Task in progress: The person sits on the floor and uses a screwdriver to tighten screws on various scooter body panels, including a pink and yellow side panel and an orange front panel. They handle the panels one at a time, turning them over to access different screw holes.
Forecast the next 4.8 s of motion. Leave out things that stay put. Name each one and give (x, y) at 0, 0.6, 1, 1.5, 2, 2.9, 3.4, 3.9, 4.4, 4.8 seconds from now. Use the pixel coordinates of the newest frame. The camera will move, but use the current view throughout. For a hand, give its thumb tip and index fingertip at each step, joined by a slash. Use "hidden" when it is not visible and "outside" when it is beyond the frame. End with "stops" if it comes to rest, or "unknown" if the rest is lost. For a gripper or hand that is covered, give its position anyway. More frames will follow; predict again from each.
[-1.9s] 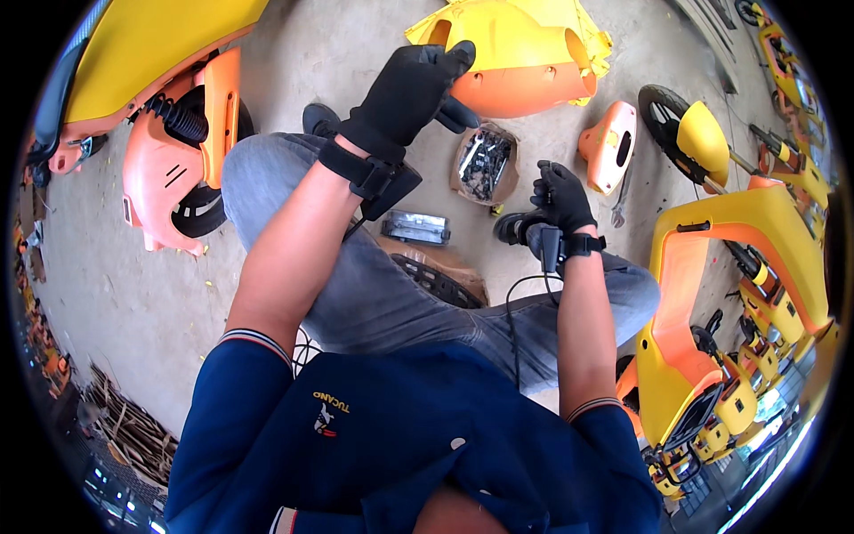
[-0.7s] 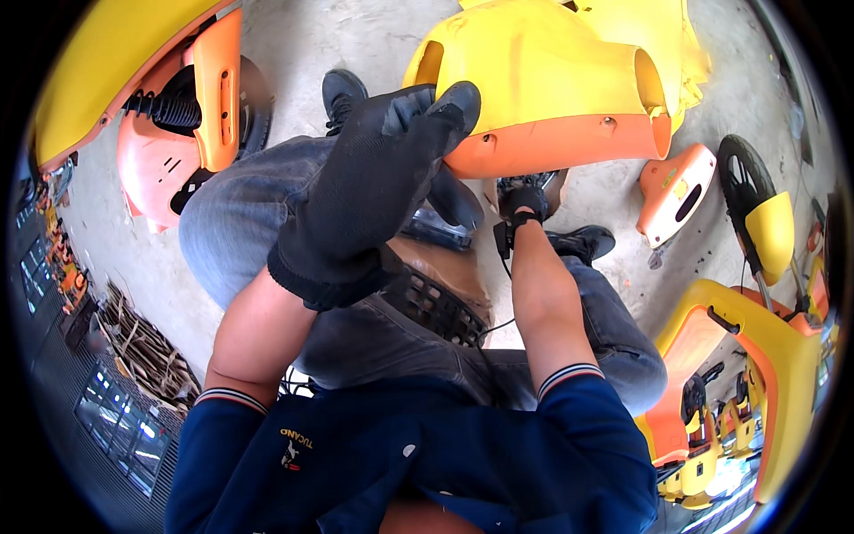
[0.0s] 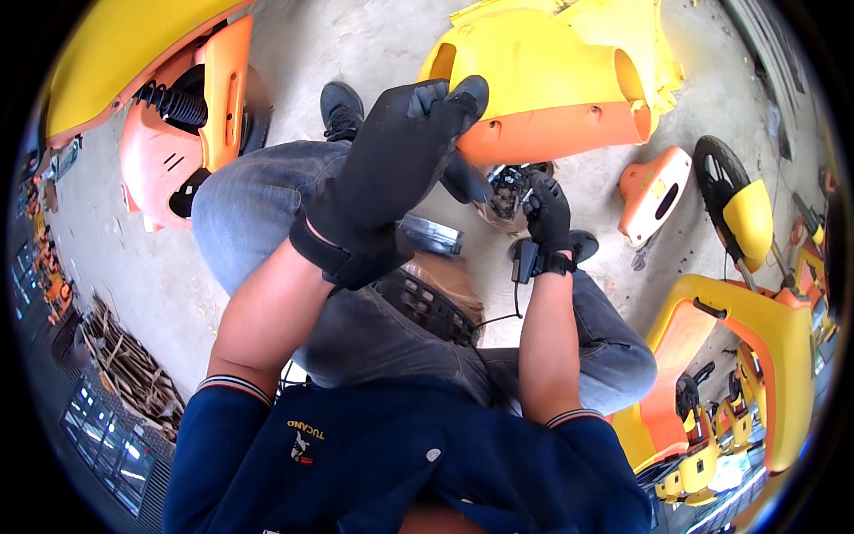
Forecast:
yellow and orange scooter panel: (536, 85) (575, 136) (599, 150) (598, 156) (602, 154) (590, 154) (588, 149) (588, 157) stops
small black screwdriver: hidden (592, 245) (591, 230) (593, 221) (591, 222) (570, 218) (570, 219) (570, 219) (560, 218) (571, 223)
left hand: (479, 85)/(485, 125) (533, 126)/(514, 166) (551, 148)/(534, 168) (558, 162)/(537, 191) (557, 163)/(544, 179) (556, 163)/(519, 183) (553, 163)/(532, 184) (556, 173)/(528, 181) (558, 179)/(534, 187) (559, 171)/(535, 177)
right hand: (536, 180)/(532, 175) (564, 234)/(569, 209) (552, 215)/(557, 200) (550, 212)/(552, 207) (552, 210)/(564, 198) (544, 208)/(557, 206) (543, 210)/(557, 211) (542, 213)/(552, 220) (539, 212)/(553, 225) (546, 221)/(560, 208)

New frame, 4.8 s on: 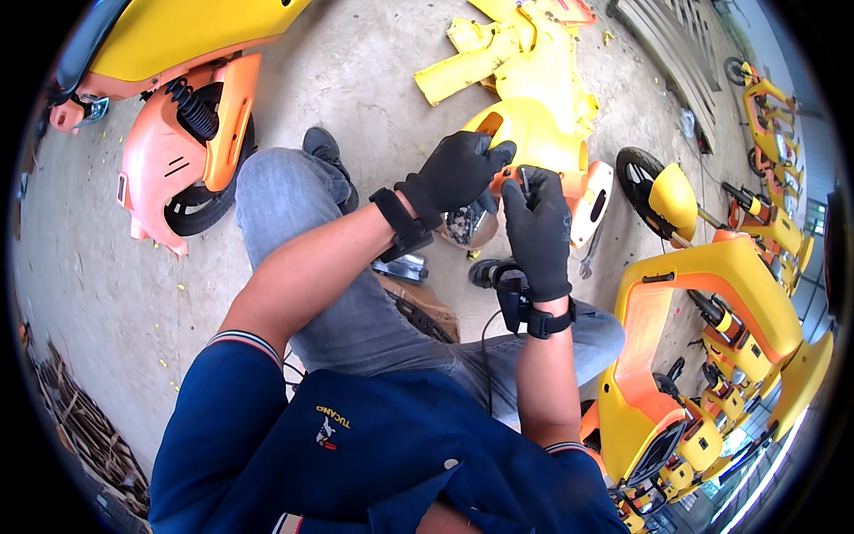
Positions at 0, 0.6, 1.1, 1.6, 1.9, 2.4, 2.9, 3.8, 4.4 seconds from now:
right hand: (509, 187)/(516, 181) (520, 210)/(534, 185) (520, 203)/(533, 182) (512, 196)/(530, 181) (517, 198)/(532, 187) (523, 195)/(543, 174) (524, 197)/(543, 171) (516, 195)/(543, 170) (516, 193)/(542, 168)

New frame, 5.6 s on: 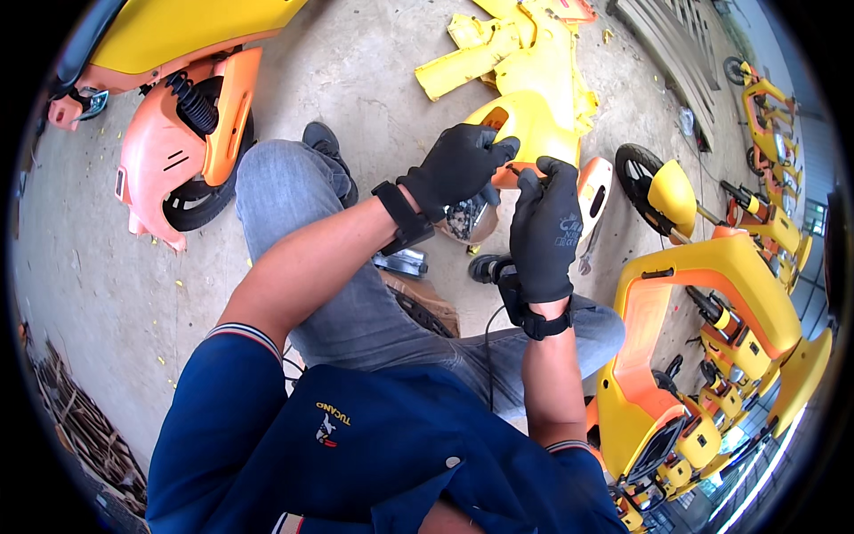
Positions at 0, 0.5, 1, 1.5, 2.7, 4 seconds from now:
right hand: (525, 183)/(537, 165) (516, 186)/(529, 175) (517, 187)/(530, 175) (518, 185)/(529, 179) (522, 185)/(533, 176) (529, 180)/(526, 190)

